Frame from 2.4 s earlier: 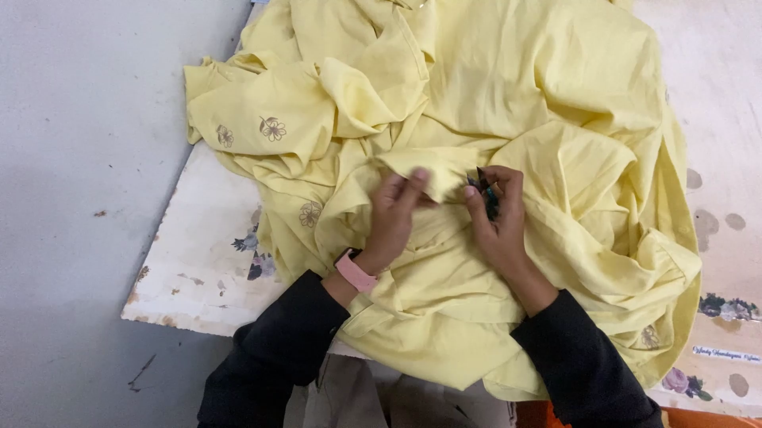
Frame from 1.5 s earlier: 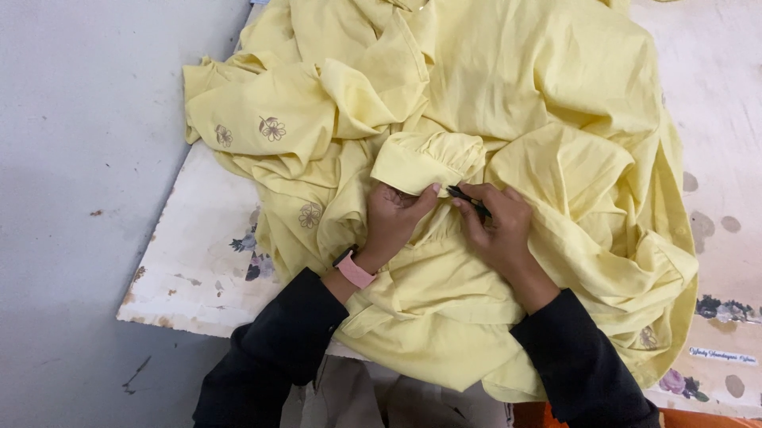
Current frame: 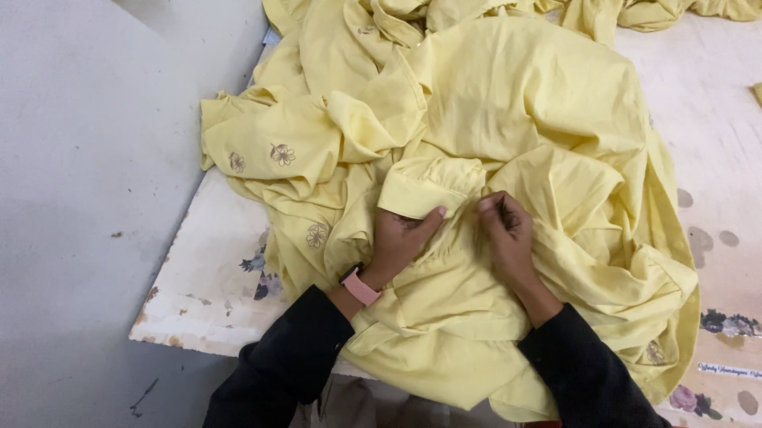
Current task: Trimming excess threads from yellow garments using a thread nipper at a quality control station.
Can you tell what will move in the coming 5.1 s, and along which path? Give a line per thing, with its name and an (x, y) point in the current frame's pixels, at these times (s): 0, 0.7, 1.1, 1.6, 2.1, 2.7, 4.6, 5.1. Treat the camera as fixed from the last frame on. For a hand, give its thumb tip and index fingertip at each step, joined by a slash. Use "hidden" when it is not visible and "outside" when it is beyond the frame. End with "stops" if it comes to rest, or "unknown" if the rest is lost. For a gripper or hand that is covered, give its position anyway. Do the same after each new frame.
black and teal thread nipper: (505, 214) (492, 229) (478, 224) (477, 226) (487, 222) (473, 229) (483, 233) (488, 230)
left hand: (445, 213)/(433, 186) (445, 221)/(453, 210) (406, 186)/(415, 188) (384, 179)/(399, 165) (454, 204)/(430, 224) (404, 181)/(417, 177) outside/(510, 393) (421, 174)/(431, 188)
right hand: (479, 197)/(476, 208) (467, 214)/(464, 222) (446, 224)/(454, 210) (445, 222)/(469, 216) (466, 211)/(474, 206) (457, 219)/(456, 215) (462, 219)/(463, 217) (464, 214)/(462, 210)

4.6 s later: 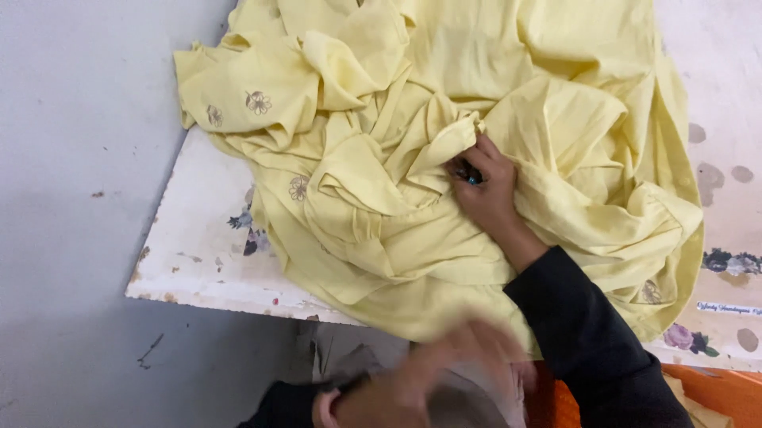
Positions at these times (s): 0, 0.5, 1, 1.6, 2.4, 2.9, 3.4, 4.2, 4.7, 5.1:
black and teal thread nipper: (468, 172) (472, 168) (500, 154) (473, 167) (439, 164) (444, 163) (452, 181) (470, 169) (485, 157) (481, 155)
yellow embroidered shirt: (468, 166) (471, 161) (468, 158) stops
left hand: (484, 403)/(478, 318) (403, 114)/(416, 131) (422, 139)/(417, 117) (421, 145)/(406, 108) (403, 132)/(381, 101) (410, 138)/(388, 106) (418, 145)/(396, 108) (430, 143)/(442, 116) (448, 164)/(450, 158) (433, 159)/(443, 161)
right hand: (446, 159)/(447, 156) (447, 152)/(444, 148) (475, 129)/(473, 129) (430, 159)/(449, 134) (422, 164)/(437, 150) (426, 164)/(437, 149) (437, 174)/(433, 163) (443, 157)/(443, 155) (452, 142)/(459, 135) (453, 162)/(462, 145)

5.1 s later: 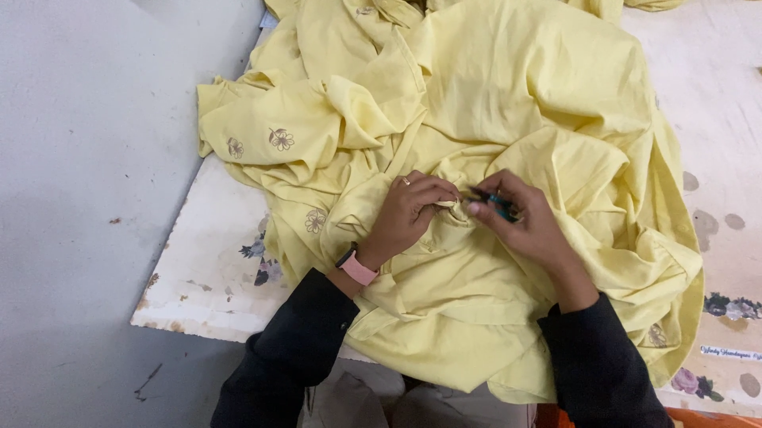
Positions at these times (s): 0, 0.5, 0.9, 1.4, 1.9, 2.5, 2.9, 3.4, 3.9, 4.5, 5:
black and teal thread nipper: (495, 202) (489, 212) (494, 209) (493, 202) (496, 204) (477, 206) (495, 201) (480, 234) (472, 228) (499, 221) (472, 204)
left hand: (448, 203)/(458, 204) (447, 203)/(457, 204) (448, 209)/(451, 206) (464, 222)/(452, 211) (451, 207)/(443, 196) (456, 213)/(448, 200) (450, 210)/(449, 206) (431, 187)/(421, 181) (426, 177)/(407, 160) (453, 209)/(428, 176) (443, 204)/(421, 172)
right hand: (468, 207)/(477, 192) (466, 215)/(472, 207) (458, 214)/(465, 199) (464, 200)/(462, 201) (471, 211)/(483, 194) (460, 208)/(468, 198) (466, 201)/(480, 183) (447, 241)/(465, 214) (465, 213)/(462, 212) (466, 206)/(486, 199) (455, 209)/(468, 193)

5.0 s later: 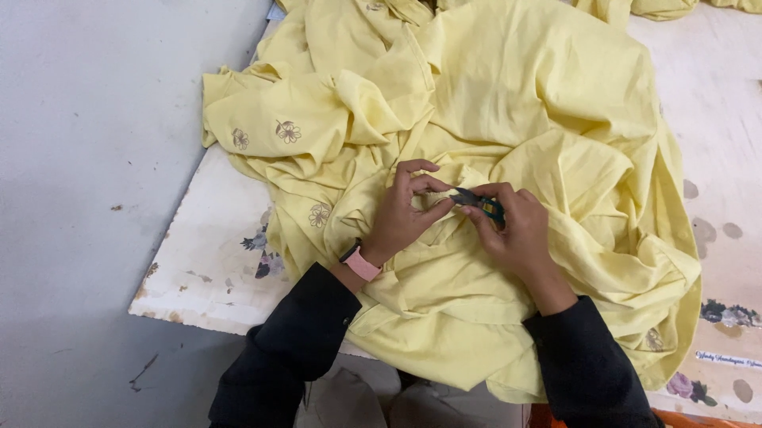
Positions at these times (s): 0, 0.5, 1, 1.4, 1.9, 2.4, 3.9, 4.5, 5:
black and teal thread nipper: (480, 203) (483, 203) (498, 200) (501, 210) (501, 202) (488, 206) (492, 209) (527, 183) (522, 198)
left hand: (451, 202)/(430, 170) (453, 204)/(431, 172) (464, 212)/(454, 193) (463, 201)/(466, 157) (459, 194)/(450, 186) (457, 200)/(455, 195) (457, 204)/(449, 194) (458, 198)/(455, 189) (443, 179)/(429, 158)
right hand: (463, 207)/(476, 192) (465, 204)/(475, 191) (473, 195)/(485, 191) (470, 205)/(476, 194) (469, 199)/(490, 180) (469, 200)/(480, 194) (461, 206)/(477, 188) (505, 171)/(509, 179) (484, 190)/(497, 190)

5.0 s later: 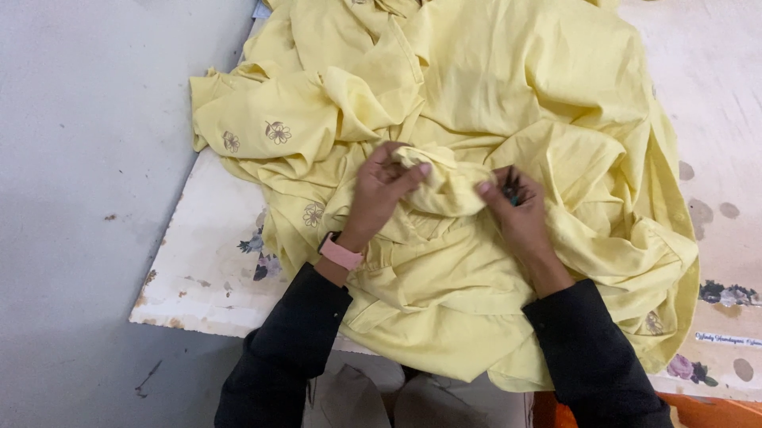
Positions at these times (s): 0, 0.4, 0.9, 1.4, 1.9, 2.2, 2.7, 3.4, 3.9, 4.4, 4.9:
black and teal thread nipper: (513, 189) (543, 176) (526, 185) (512, 198) (483, 209) (478, 212) (466, 217) (454, 213) (465, 214) (615, 264) (646, 73)
yellow embroidered shirt: (475, 189) (477, 192) (479, 192) (479, 192) (477, 192) (477, 191) (478, 193) (477, 193) (472, 195) (462, 200) (471, 189)
left hand: (432, 173)/(417, 154) (411, 165)/(411, 169) (407, 173)/(402, 151) (428, 189)/(455, 174) (446, 194)/(455, 161) (447, 200)/(451, 168) (442, 192)/(416, 180) (453, 211)/(457, 168) (449, 216)/(449, 205) (432, 199)/(415, 163) (365, 159)/(426, 167)
right hand: (474, 183)/(487, 182) (516, 158)/(520, 162) (495, 171)/(512, 169) (492, 173)/(497, 168) (468, 193)/(463, 184) (465, 194)/(462, 189) (455, 203)/(453, 200) (479, 205)/(460, 191) (475, 191)/(465, 189) (598, 268)/(602, 244) (576, 123)/(583, 76)

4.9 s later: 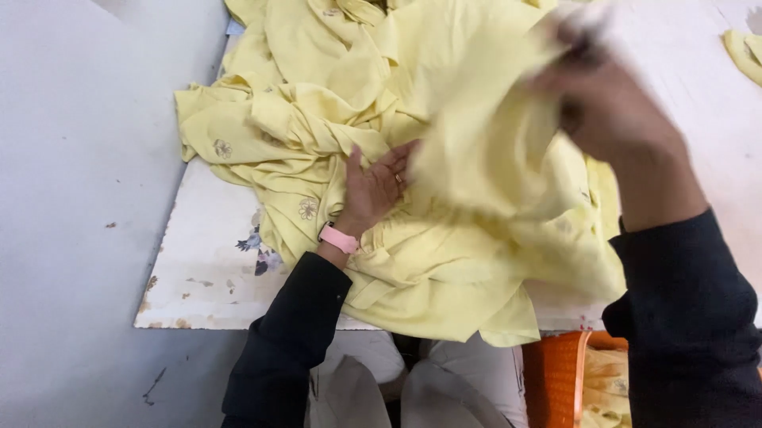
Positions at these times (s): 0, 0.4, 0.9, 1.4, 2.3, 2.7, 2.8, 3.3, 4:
black and teal thread nipper: (577, 50) (470, 120) (477, 182) (484, 144) (467, 167) (472, 169) (477, 165) (464, 166) (451, 174)
yellow embroidered shirt: (452, 160) (436, 172) (445, 181) (442, 180) (446, 176) stops
left hand: (356, 146)/(411, 150) (329, 143)/(378, 118) (426, 214)/(385, 124) (428, 222)/(425, 156) (394, 154)/(399, 144) (419, 171)/(415, 151) (409, 164)/(409, 156) (438, 186)/(443, 172) (418, 189)/(432, 164)
right hand: (531, 93)/(533, 56) (451, 132)/(463, 65) (452, 191)/(460, 176) (463, 141)/(468, 137) (447, 168)/(466, 140) (450, 164)/(459, 159) (454, 160)/(462, 156) (440, 174)/(463, 150) (443, 176)/(449, 160)

